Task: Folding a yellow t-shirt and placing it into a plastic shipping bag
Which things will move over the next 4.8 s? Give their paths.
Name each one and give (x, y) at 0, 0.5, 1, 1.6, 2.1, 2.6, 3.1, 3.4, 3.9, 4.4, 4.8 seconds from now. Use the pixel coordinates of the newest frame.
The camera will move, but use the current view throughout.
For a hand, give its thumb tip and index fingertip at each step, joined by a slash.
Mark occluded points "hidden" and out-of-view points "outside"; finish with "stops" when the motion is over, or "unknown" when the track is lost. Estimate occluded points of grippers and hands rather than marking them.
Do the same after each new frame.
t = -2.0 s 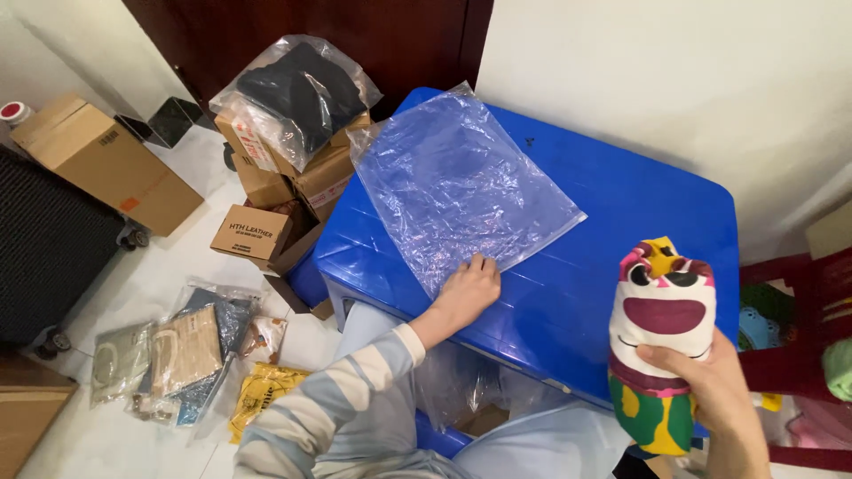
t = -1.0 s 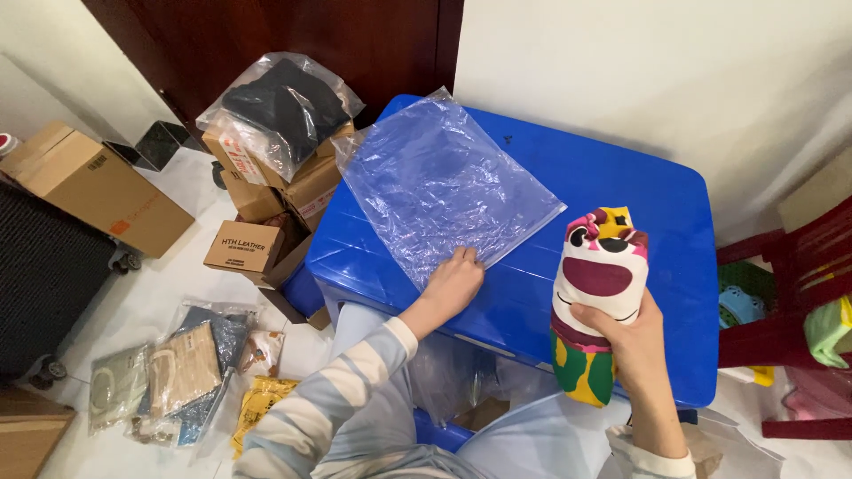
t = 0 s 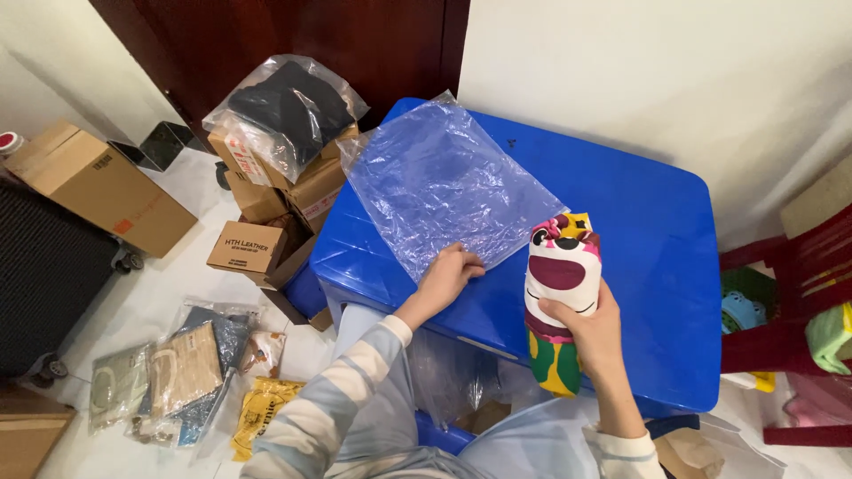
yellow printed t-shirt: (560, 301) (542, 296) (530, 294) (502, 270) (532, 226) (539, 209) (528, 202) (530, 205) (528, 212) (521, 212) (513, 213)
clear plastic zip bag: (450, 190) (447, 189) (444, 195) (458, 207) (518, 240) (529, 240) (516, 234) (516, 237) stops
left hand: (484, 269)/(480, 268) (484, 274)/(490, 264) (475, 278)/(491, 248) (487, 272)/(511, 259) (525, 338)/(575, 330) (543, 352)/(587, 342) (534, 350)/(572, 352) (533, 347)/(572, 344) (540, 347)/(571, 348) (537, 348)/(568, 341) (532, 348)/(556, 337)
right hand: (531, 307)/(565, 273) (518, 295)/(551, 271) (507, 292)/(541, 277) (491, 296)/(512, 280) (502, 223)/(531, 218) (519, 208)/(539, 195) (504, 202)/(524, 187) (493, 210)/(523, 164) (480, 224)/(500, 191) (491, 209)/(530, 210) (469, 246)/(487, 218)

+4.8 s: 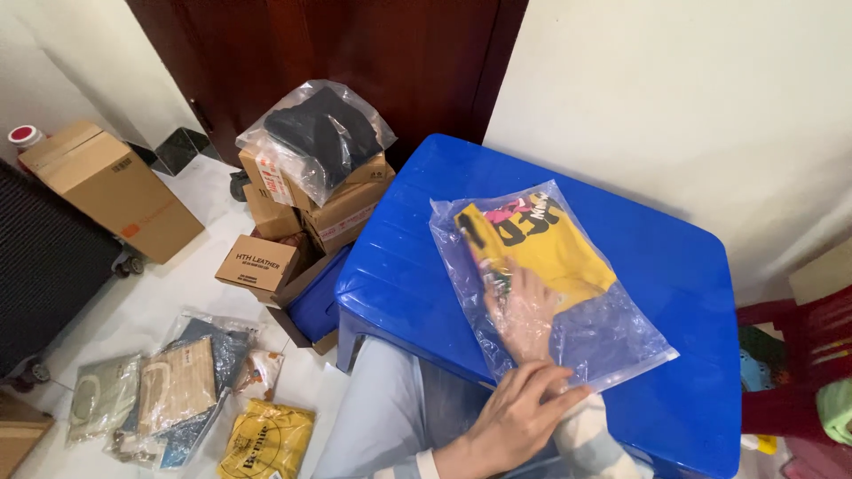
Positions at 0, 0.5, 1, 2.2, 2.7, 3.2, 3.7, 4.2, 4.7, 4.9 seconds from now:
yellow printed t-shirt: (535, 255) (520, 266) (519, 268) (520, 263) (516, 272) (516, 266) (512, 273) stops
left hand: (558, 399)/(585, 390) (544, 409)/(569, 399) (541, 423)/(570, 418) (454, 234)/(435, 212) (459, 235)/(432, 212) (498, 346)/(510, 313) (539, 403)/(562, 385) (539, 395)/(569, 386) (546, 389)/(536, 397) (499, 394)/(486, 379)
right hand: (489, 284)/(508, 258) (469, 342)/(461, 299) (485, 267)/(479, 248) (478, 348)/(484, 297) (553, 264)/(574, 246) (492, 272)/(470, 234) (454, 266)/(457, 241) (455, 232)/(456, 217) (449, 223)/(452, 223) (446, 224)/(451, 224)

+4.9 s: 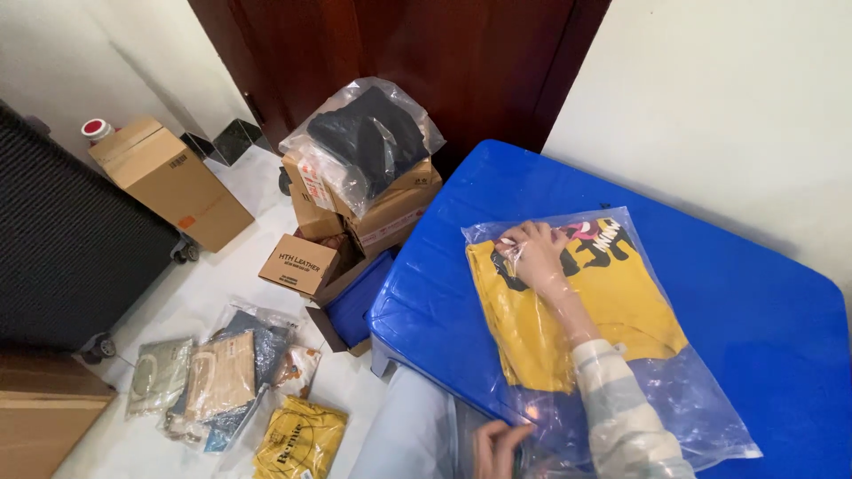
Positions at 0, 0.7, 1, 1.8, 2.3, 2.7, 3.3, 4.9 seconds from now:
yellow printed t-shirt: (570, 303) (560, 294) (560, 291) (559, 285) stops
clear plastic zip bag: (599, 343) (589, 342) (580, 340) stops
left hand: (545, 449)/(531, 429) (532, 469)/(503, 419) (520, 473)/(510, 421) (530, 458)/(515, 419) (531, 464)/(484, 408) (560, 468)/(559, 461) (573, 459)/outside unknown
right hand: (497, 242)/(502, 241) (489, 265)/(497, 228) (498, 312)/(504, 262) (476, 349)/(475, 300) (566, 315)/(572, 277) (586, 310)/(605, 279) (562, 311)/(596, 286) (492, 353)/(488, 300)

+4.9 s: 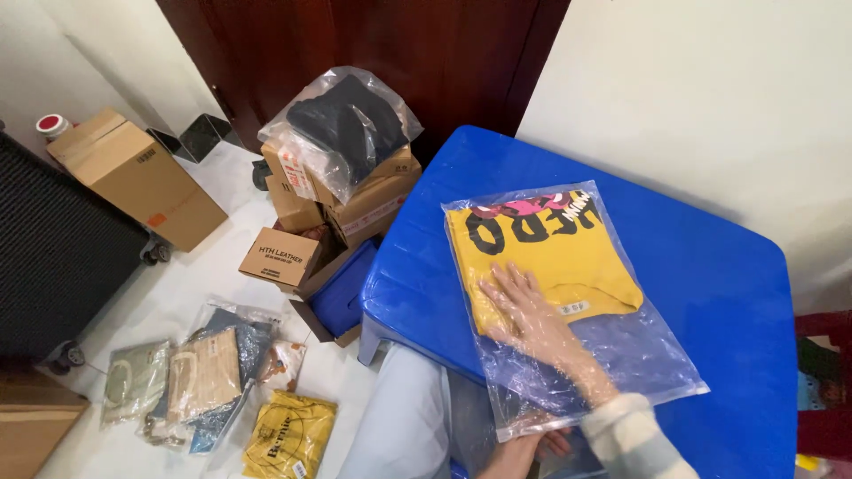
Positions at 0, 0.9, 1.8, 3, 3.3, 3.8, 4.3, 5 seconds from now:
yellow printed t-shirt: (539, 263) (541, 267) (538, 264) (544, 265) (541, 266) (559, 268) (565, 269) (545, 269)
right hand: (483, 330)/(478, 280) (541, 320)/(511, 291) (581, 320)/(578, 275) (497, 316)/(492, 281) (479, 329)/(477, 292) (504, 344)/(514, 330) (486, 329)/(489, 321) (701, 471)/(669, 465)

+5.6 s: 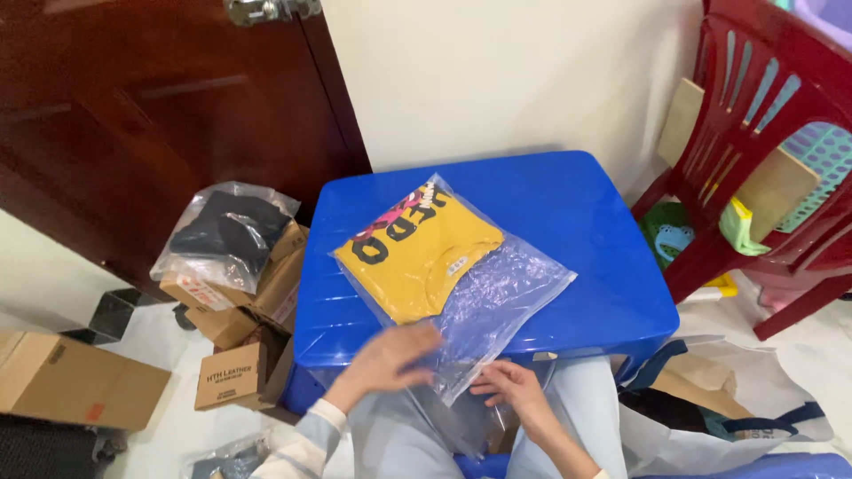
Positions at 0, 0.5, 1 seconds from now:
yellow printed t-shirt: (417, 250) (435, 266) (438, 300)
clear plastic zip bag: (450, 279) (472, 279) (480, 288)
left hand: (425, 373)/(440, 337) (375, 280)/(369, 280) (455, 255)/(452, 253)
right hand: (485, 365)/(476, 373) (571, 335)/(563, 332) (546, 225)/(550, 223)

